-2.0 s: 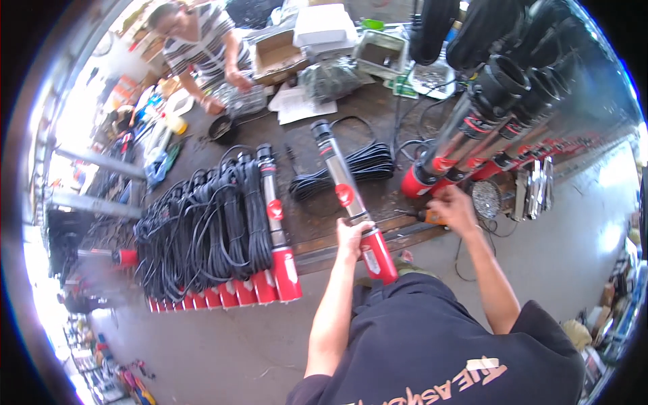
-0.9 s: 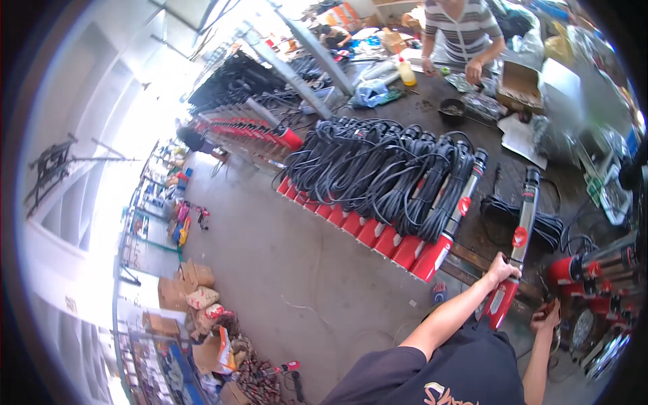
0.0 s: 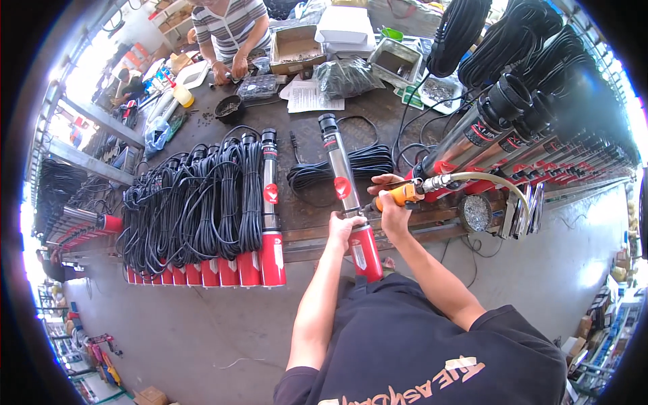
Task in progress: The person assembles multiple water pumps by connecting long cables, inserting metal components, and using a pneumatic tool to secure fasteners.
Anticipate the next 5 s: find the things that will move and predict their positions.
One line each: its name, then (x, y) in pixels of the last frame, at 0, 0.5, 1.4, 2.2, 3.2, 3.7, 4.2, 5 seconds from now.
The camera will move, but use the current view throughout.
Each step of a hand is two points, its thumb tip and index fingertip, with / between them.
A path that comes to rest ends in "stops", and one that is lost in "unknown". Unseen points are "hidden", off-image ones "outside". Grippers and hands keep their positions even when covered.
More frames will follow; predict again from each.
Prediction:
orange pneumatic screwdriver: (401, 195) (401, 201) (402, 201) (404, 203) (387, 245) (387, 245) (387, 245) (399, 208)
right hand: (381, 192)/(383, 179) (381, 197)/(388, 189) (381, 196)/(388, 189) (387, 198)/(393, 190) (471, 217)/(476, 216) (405, 220)/(403, 218) (363, 211)/(365, 204) (385, 203)/(390, 190)

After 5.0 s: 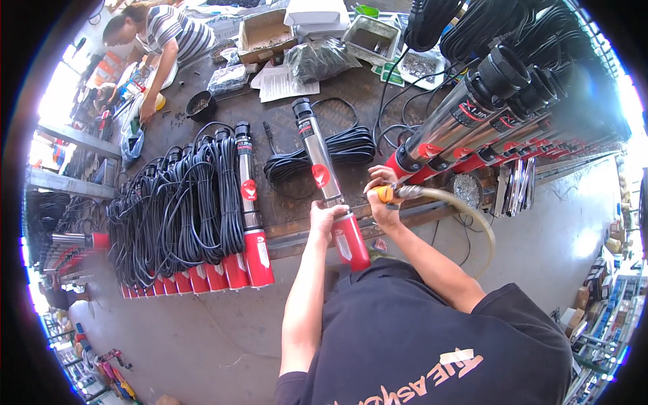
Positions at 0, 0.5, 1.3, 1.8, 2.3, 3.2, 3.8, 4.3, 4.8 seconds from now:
orange pneumatic screwdriver: (385, 193) (389, 186) (388, 184) (372, 184) (369, 215) (370, 198) (368, 220) (379, 187) (369, 190)
right hand: (370, 189)/(374, 175) (366, 182)/(376, 175) (365, 181)/(374, 175) (348, 182)/(354, 175) (352, 208)/(347, 197) (346, 194)/(347, 188) (349, 222)/(341, 215) (357, 186)/(357, 178) (346, 189)/(349, 182)

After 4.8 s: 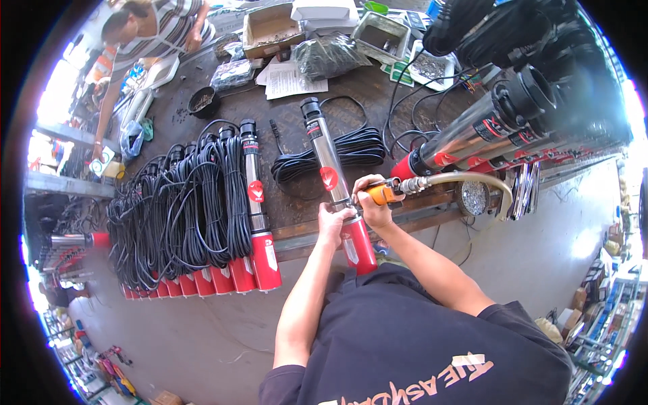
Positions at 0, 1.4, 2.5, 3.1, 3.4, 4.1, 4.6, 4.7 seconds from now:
orange pneumatic screwdriver: (381, 193) (472, 277) (409, 227) (393, 198) (395, 202) (419, 209) (411, 200) (409, 199)
left hand: (352, 210)/(337, 203) (464, 189)/(466, 196) (355, 212)/(360, 220) (333, 219)/(338, 222) (331, 215)/(338, 220) (330, 216)/(326, 215) (328, 193)/(334, 192) (326, 192)/(336, 194)
right hand: (357, 193)/(361, 186) (467, 258)/(473, 257) (388, 219)/(394, 212) (370, 195)/(375, 186) (370, 198)/(376, 194) (400, 199)/(407, 191) (384, 191)/(390, 176) (381, 190)/(387, 175)

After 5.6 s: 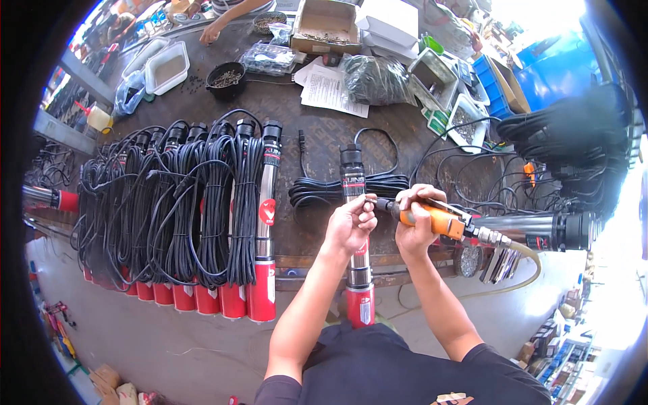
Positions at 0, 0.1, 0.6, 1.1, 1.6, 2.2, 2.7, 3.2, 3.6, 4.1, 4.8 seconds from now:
orange pneumatic screwdriver: (433, 219) (430, 207) (416, 185) (418, 187) (407, 168) (412, 168) (403, 168) (398, 157) (415, 177) (419, 188) (378, 156)
left hand: (361, 193)/(372, 196) (360, 187)/(371, 191) (365, 173)/(375, 173) (366, 174)/(377, 172) (364, 178)/(371, 173) (336, 195)/(341, 195) (351, 195)/(356, 197) (344, 191)/(354, 195) (351, 179)/(358, 181) (359, 174)/(364, 179) (357, 176)/(365, 173)
right hand: (414, 207)/(423, 194) (412, 196)/(421, 184) (403, 176)/(411, 166) (405, 178)/(412, 168) (390, 161)/(397, 152) (399, 159)/(407, 148) (389, 161)/(394, 152) (382, 151)/(387, 144) (394, 162)/(398, 150) (402, 172)/(407, 158) (365, 149)/(367, 138)

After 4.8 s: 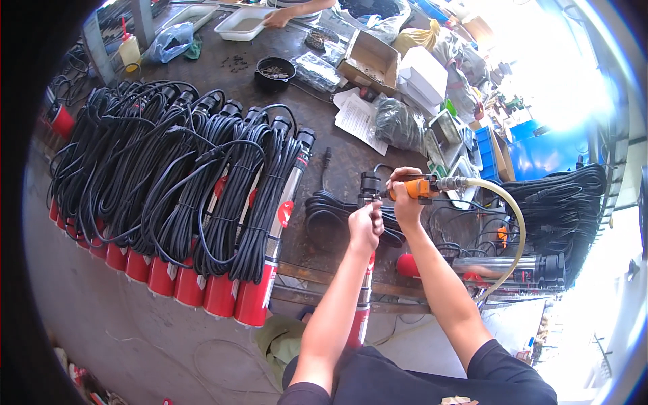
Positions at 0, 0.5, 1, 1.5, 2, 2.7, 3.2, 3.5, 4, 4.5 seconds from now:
red and steel water pump: (368, 261) (366, 264) (365, 263) (334, 261) (331, 265) (355, 279) stops
orange pneumatic screwdriver: (415, 188) (413, 187) (417, 189) (403, 301) (407, 294) stops
left hand: (370, 204)/(379, 203) (376, 286)/(347, 264) (374, 288)/(348, 261) (343, 291)/(315, 270) (322, 280)/(297, 257) (334, 281)/(315, 266) (329, 274)/(302, 259) (284, 275)/(259, 265) (307, 302)/(287, 285) (281, 284)/(266, 269)
right hand: (395, 181)/(400, 172) (393, 182)/(396, 177) (393, 179)/(400, 167) (405, 291)/(382, 288) (347, 225)/(332, 228) (331, 348)/(324, 338) (458, 312)/(456, 314) (465, 309)/(463, 311) (474, 319)/(472, 319) (466, 323)/(466, 328)

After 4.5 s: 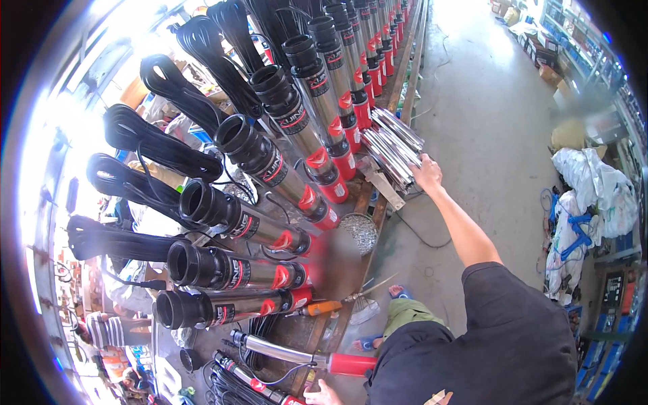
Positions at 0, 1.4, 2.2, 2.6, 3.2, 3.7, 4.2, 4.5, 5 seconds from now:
long shiny metal strip: hidden (393, 147) (367, 245) (333, 361) (339, 375) (313, 328) (202, 311) (192, 264) (228, 332)
left hand: (318, 381)/(306, 389) (325, 375)/(315, 380) (338, 370)/(320, 369) (326, 370)/(317, 366) (314, 362)/(314, 361) (248, 331)/(241, 328) (212, 332)/(210, 329) (242, 347)/(241, 343) (230, 324)/(234, 321)
right hand: (409, 164)/(421, 158) (396, 165)/(404, 163) (377, 265)/(374, 272) (334, 362)/(334, 356) (304, 364)/(306, 358) (333, 349)/(340, 346) (202, 321)/(211, 321) (186, 268)/(193, 274) (248, 338)/(248, 333)

